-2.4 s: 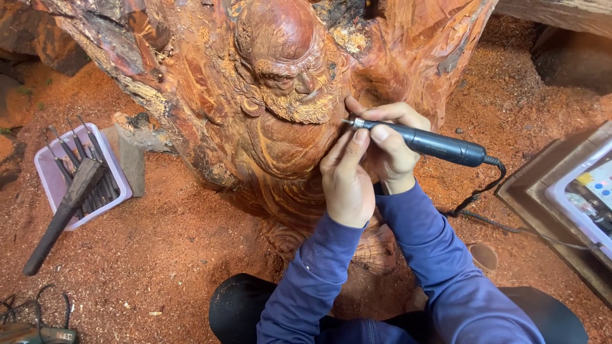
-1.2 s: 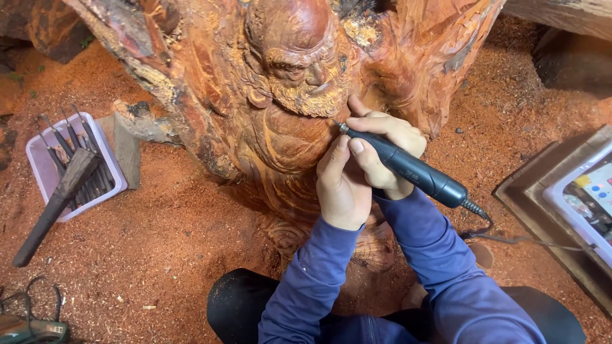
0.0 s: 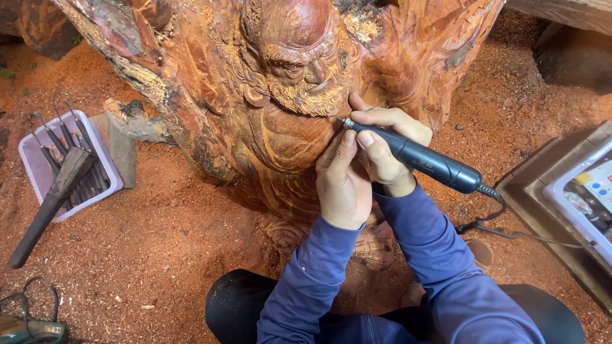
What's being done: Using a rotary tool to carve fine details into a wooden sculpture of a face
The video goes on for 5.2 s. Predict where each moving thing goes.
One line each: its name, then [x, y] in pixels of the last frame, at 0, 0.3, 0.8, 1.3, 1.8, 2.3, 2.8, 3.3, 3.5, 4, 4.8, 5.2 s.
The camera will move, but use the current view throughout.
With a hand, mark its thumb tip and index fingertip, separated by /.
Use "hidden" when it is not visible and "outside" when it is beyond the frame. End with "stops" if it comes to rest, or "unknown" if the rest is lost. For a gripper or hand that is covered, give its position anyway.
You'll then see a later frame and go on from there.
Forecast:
black corded rotary carving tool: [416, 157] [425, 145] [434, 135] [437, 135] [448, 133] [419, 162] [422, 159] [433, 140] [430, 140] [431, 133] [437, 128] [434, 123]
left hand: [347, 133]/[358, 126] [358, 131]/[361, 118] [371, 126]/[369, 111] [381, 130]/[380, 116] [390, 129]/[388, 117] [355, 132]/[371, 136] [357, 127]/[373, 140] [366, 124]/[371, 114] [367, 122]/[371, 110] stops
right hand: [361, 133]/[356, 115] [372, 127]/[362, 107] [379, 128]/[365, 108] [396, 126]/[377, 112] [404, 128]/[386, 108] [364, 137]/[362, 119] [367, 133]/[362, 113] [382, 122]/[371, 105] [380, 120]/[371, 104] [380, 120]/[368, 104] [392, 114]/[376, 100] [391, 111]/[375, 93]

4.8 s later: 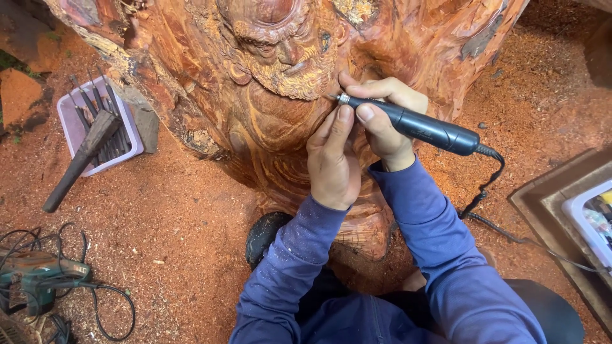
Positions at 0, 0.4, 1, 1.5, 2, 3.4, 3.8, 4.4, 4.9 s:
black corded rotary carving tool: [413, 123] [412, 119] [414, 115] [411, 117] [429, 100] [422, 104] [429, 98] stops
left hand: [349, 112]/[350, 96] [346, 110]/[350, 96] [350, 104]/[352, 91] [350, 105]/[351, 89] [358, 96]/[357, 78] [347, 100]/[354, 87] [347, 103]/[362, 89] stops
right hand: [363, 105]/[353, 89] [362, 102]/[352, 82] [364, 96]/[354, 77] [362, 100]/[352, 80] [362, 92]/[355, 75] [354, 90]/[350, 79] [358, 85]/[357, 74] [350, 89]/[349, 75] [354, 88]/[355, 79]

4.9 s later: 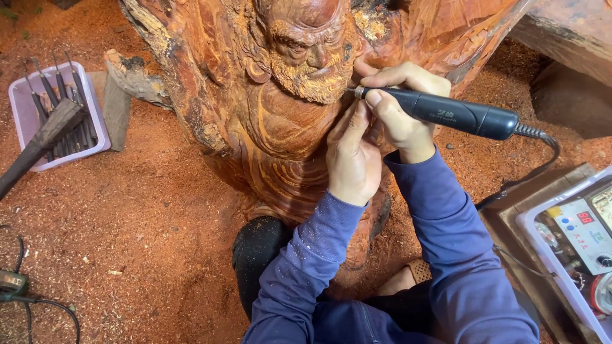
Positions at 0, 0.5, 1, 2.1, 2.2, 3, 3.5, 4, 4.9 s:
black corded rotary carving tool: [441, 110] [441, 111] [443, 111] [445, 99] [447, 105] [445, 101] [437, 102] [445, 99] [448, 89]
right hand: [372, 93]/[370, 85] [377, 93]/[372, 82] [375, 94]/[372, 79] [379, 87]/[372, 72] [381, 93]/[374, 78] [378, 89]/[370, 71] [363, 85]/[360, 68] [372, 81]/[369, 71] [377, 78]/[368, 70]

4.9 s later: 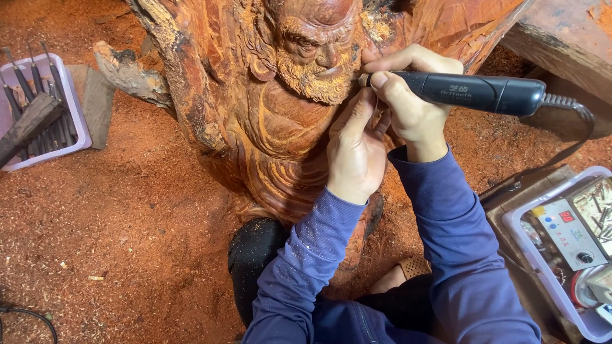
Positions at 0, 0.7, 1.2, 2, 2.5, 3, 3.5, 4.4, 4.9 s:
black corded rotary carving tool: [452, 90] [453, 95] [456, 93] [453, 94] [423, 121] [447, 96] [437, 115] [448, 98] [449, 90]
right hand: [382, 77]/[374, 68] [380, 83]/[376, 73] [390, 83]/[379, 78] [386, 80]/[379, 71] [374, 91]/[371, 73] [384, 77]/[377, 68] [377, 89]/[373, 74] [392, 82]/[380, 72] [389, 76]/[378, 69]

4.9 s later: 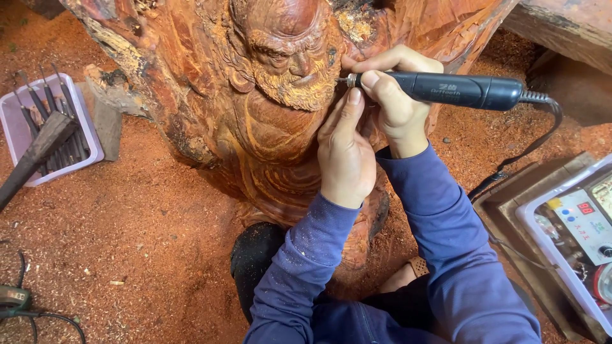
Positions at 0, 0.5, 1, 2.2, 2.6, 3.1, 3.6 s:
black corded rotary carving tool: [435, 88] [428, 96] [435, 80] [446, 113] [428, 109] [433, 107] [432, 105]
left hand: [352, 100]/[365, 84] [347, 98]/[367, 80] [351, 95]/[366, 77] [377, 109]/[375, 94] [363, 108]/[367, 93] [363, 110]/[366, 95] [362, 105]/[365, 91]
right hand: [372, 78]/[361, 71] [365, 82]/[357, 66] [371, 71]/[358, 65] [392, 100]/[375, 81] [373, 94]/[362, 80] [372, 94]/[362, 83] [374, 88]/[363, 79]

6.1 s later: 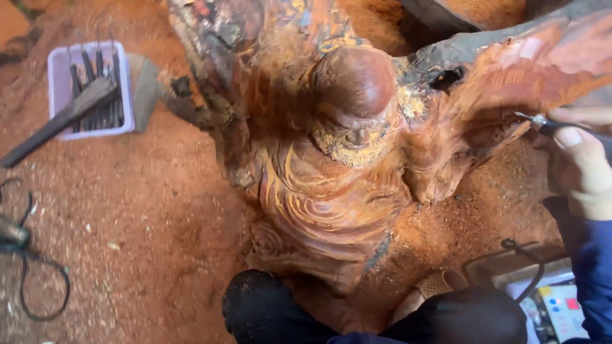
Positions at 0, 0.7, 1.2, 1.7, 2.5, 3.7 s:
black corded rotary carving tool: [589, 140] [585, 207] [526, 218] [401, 226] [426, 214] [458, 143]
left hand: [239, 331]/[236, 327] [253, 298]/[253, 289] [447, 195]/[457, 173] [365, 186]/[381, 186] [390, 181]/[394, 169] [389, 140]/[398, 130]
right hand: [568, 136]/[561, 109] [538, 165]/[535, 152] [481, 188]/[475, 169] [371, 214]/[375, 186] [393, 198]/[391, 169] [413, 138]/[397, 124]

